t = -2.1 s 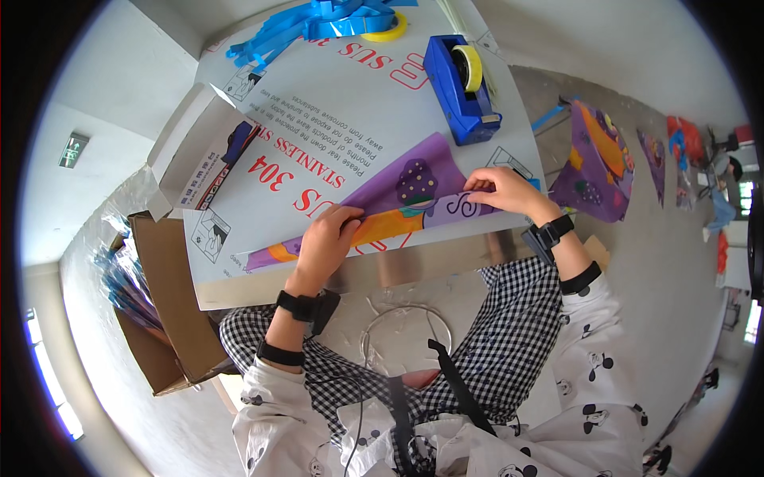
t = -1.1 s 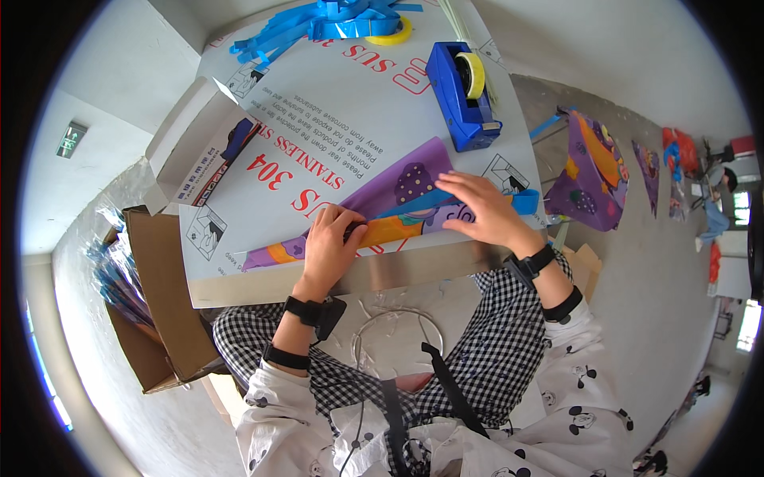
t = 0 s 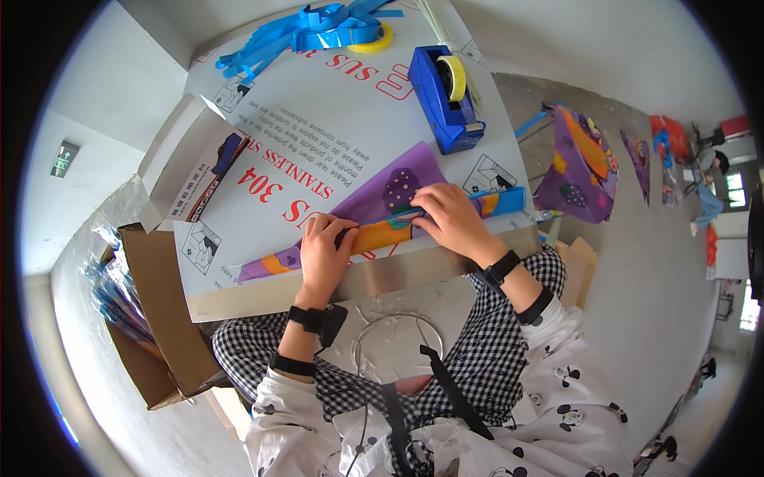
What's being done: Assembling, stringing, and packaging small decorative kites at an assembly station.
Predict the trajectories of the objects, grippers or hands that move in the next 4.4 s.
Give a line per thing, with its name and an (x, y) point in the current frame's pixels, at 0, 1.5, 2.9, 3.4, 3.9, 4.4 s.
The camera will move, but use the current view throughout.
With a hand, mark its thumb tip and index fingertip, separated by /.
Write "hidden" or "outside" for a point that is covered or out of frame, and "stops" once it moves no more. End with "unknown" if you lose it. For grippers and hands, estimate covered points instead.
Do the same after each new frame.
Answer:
rolled purple kite with blue tail: (388, 224) (361, 230) (250, 394) (262, 411) (256, 378) (278, 292)
left hand: (353, 231)/(352, 226) (375, 252)/(379, 241) (295, 423)/(285, 389) (181, 398)/(180, 369) (148, 405)/(147, 373) (342, 407)/(341, 377)
right hand: (416, 219)/(422, 208) (417, 219)/(412, 211) (352, 430)/(340, 403) (388, 431)/(382, 414) (345, 417)/(343, 399) (283, 324)/(279, 293)

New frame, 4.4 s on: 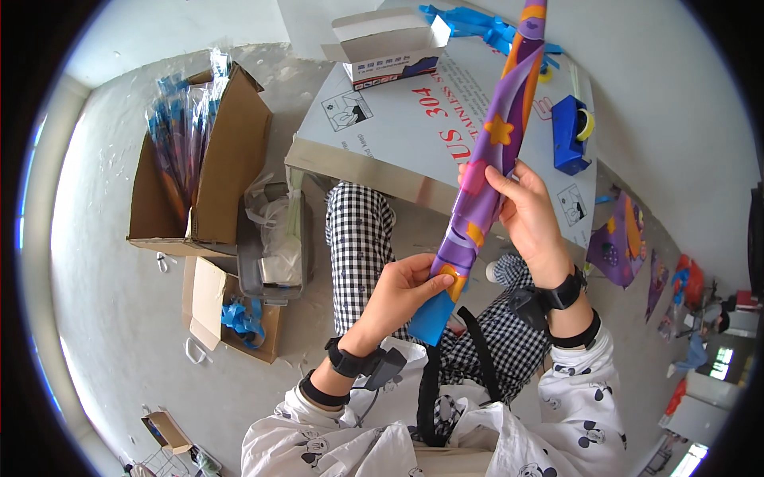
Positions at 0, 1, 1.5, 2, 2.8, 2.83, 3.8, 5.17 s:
rolled purple kite with blue tail: (493, 149) (539, 257) (530, 254) (479, 284) (514, 221) (505, 218) (411, 396) (407, 339)
clear plastic sleeve: hidden hidden (284, 266) (280, 235) (433, 269) (433, 270) (411, 255) (241, 254)
left hand: (454, 280)/(453, 260) (303, 278)/(302, 276) (311, 274)/(302, 269) (280, 242)/(287, 239) (486, 332)/(486, 305) (486, 336)/(487, 310) (470, 341)/(473, 313) (178, 257)/(184, 262)
right hand: (491, 167)/(480, 155) (544, 345)/(543, 337) (533, 338)/(531, 330) (521, 363)/(512, 351) (526, 354)/(510, 325) (525, 349)/(508, 321) (475, 381)/(480, 373) (502, 351)/(503, 344)

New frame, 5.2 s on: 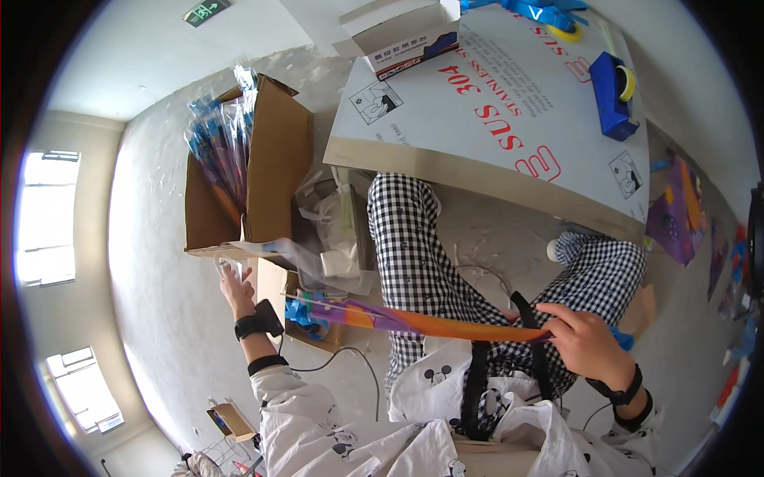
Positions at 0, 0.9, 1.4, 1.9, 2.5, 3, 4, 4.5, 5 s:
rolled purple kite with blue tail: (454, 329) (453, 290) (510, 216) (534, 326) (526, 330) (510, 328) (531, 306) (701, 234) (568, 303)
clear plastic sleeve: (292, 254) (352, 253) (412, 270) (350, 257) (355, 274) (372, 272) (403, 235) (456, 35) (481, 216)
left hand: (231, 264)/(237, 268) (370, 281)/(377, 271) (515, 295)/(520, 286) (418, 287)/(399, 246) (416, 306)/(405, 249) (441, 304)/(430, 248) (510, 300)/(507, 283) (677, 255)/(699, 218) (563, 269)/(567, 255)
right hand: (552, 341)/(552, 333) (552, 338)/(546, 320) (560, 319)/(552, 285) (604, 364)/(597, 355) (600, 373)/(592, 366) (584, 378)/(571, 370) (586, 371)/(575, 362) (617, 361)/(613, 341) (589, 381)/(576, 371)

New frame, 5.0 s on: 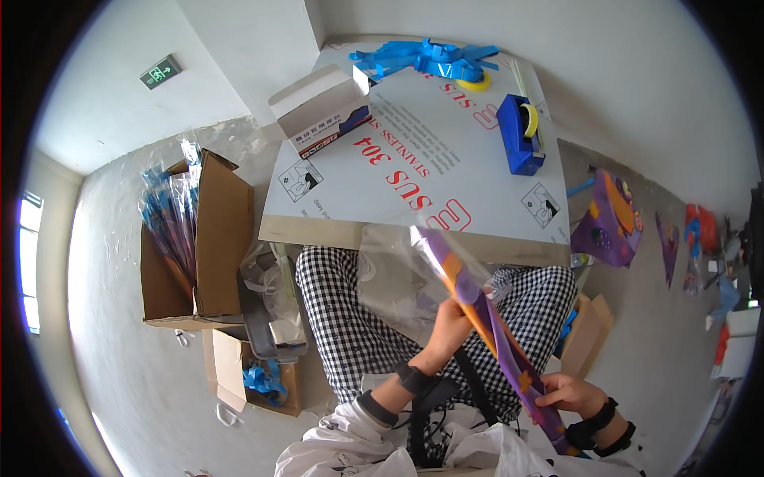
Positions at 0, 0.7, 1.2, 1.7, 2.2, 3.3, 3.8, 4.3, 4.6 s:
rolled purple kite with blue tail: (495, 336) (627, 236) (470, 274) (472, 270) (471, 246) (447, 203) (441, 193) (434, 204) (429, 202)
clear plastic sleeve: (400, 274) (633, 128) (452, 212) (457, 227) (465, 222) (447, 203) (442, 198) (434, 215) (429, 211)
left hand: (484, 307)/(486, 294) (559, 306)/(574, 284) (468, 317)/(472, 303) (471, 318)/(475, 304) (469, 318)/(472, 306) (453, 325)/(455, 320) (451, 338)/(455, 332) (415, 336)/(415, 327) (444, 341)/(439, 335)
right hand: (536, 400)/(521, 394) (589, 316)/(584, 293) (485, 308)/(478, 304) (488, 360)/(486, 344) (479, 365)/(476, 351) (466, 335)/(460, 331) (460, 318)/(482, 303) (452, 328)/(446, 331) (446, 329)/(441, 332)

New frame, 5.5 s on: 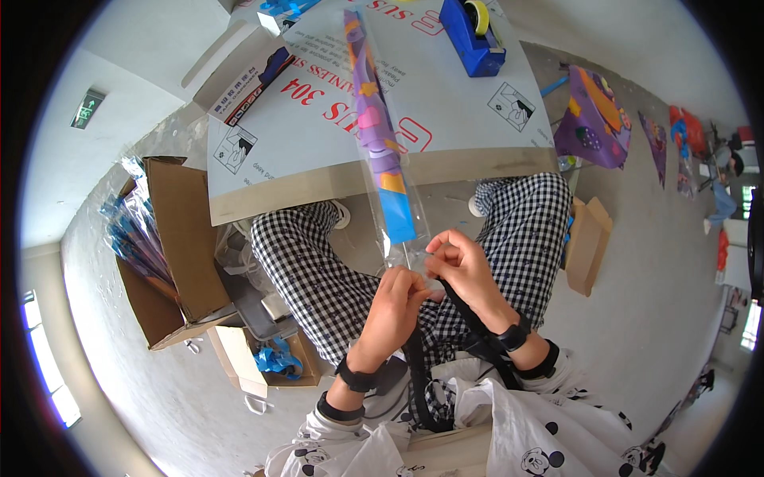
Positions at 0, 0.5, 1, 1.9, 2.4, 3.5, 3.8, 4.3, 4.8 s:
rolled purple kite with blue tail: (375, 125) (411, 111) (384, 105) (380, 108) (380, 124) (383, 133) (383, 132) (386, 134) (391, 133)
clear plastic sleeve: (377, 137) (415, 120) (389, 117) (385, 121) (383, 136) (385, 142) (385, 141) (389, 143) (393, 139)
thin adhesive backing strip: (418, 284) (344, 328) hidden hidden hidden hidden hidden hidden hidden
left hand: (425, 293)/(418, 292) (339, 352)/(332, 354) (401, 273)/(396, 265) (408, 274)/(402, 272) (401, 294)/(394, 290) (402, 290)/(385, 292) (397, 285)/(377, 270) (418, 266)/(419, 267) (415, 274)/(420, 278)
right hand: (429, 258)/(435, 248) (478, 218)/(470, 215) (479, 236)/(465, 234) (461, 260)/(462, 244) (458, 278)/(463, 273) (451, 274)/(462, 269) (451, 272)/(468, 244) (448, 266)/(452, 241) (460, 253)/(450, 256)

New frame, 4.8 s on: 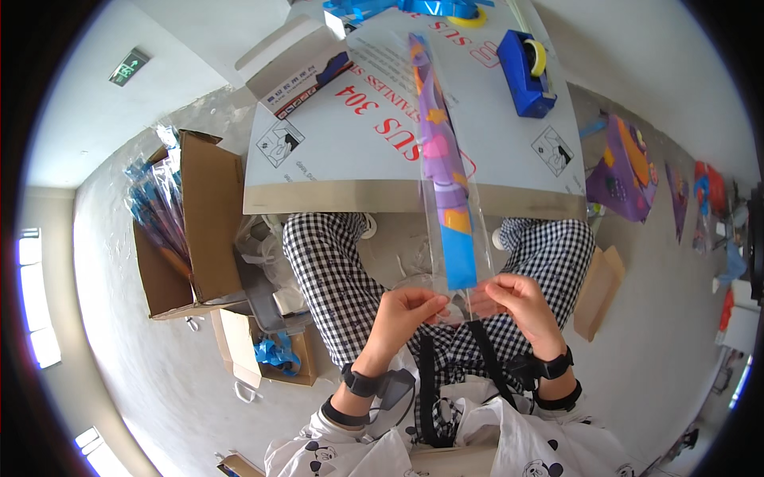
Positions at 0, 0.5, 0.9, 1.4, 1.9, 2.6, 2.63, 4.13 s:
rolled purple kite with blue tail: (442, 161) (448, 179) (284, 282) (206, 181) hidden hidden hidden hidden
clear plastic sleeve: (443, 167) (450, 183) (284, 282) (205, 185) hidden hidden hidden hidden
flat purple printed kite sheet: (623, 171) (623, 171) (623, 171) (623, 171) (623, 171) (628, 178) (626, 176) (619, 193)
left hand: (442, 296)/(445, 301) (366, 304)/(356, 307) (308, 301)/(310, 266) (184, 225)/(184, 215) (231, 179)/(225, 191) (315, 259)/(323, 246) (316, 257)/(323, 245) (423, 250)/(427, 220)
right hand: (487, 284)/(476, 285) (477, 308)/(471, 276) (467, 328)/(447, 302) (520, 296)/(524, 267) (544, 313)/(550, 289) (625, 218)/(622, 222) (627, 217)/(623, 221) (575, 188)/(576, 191)

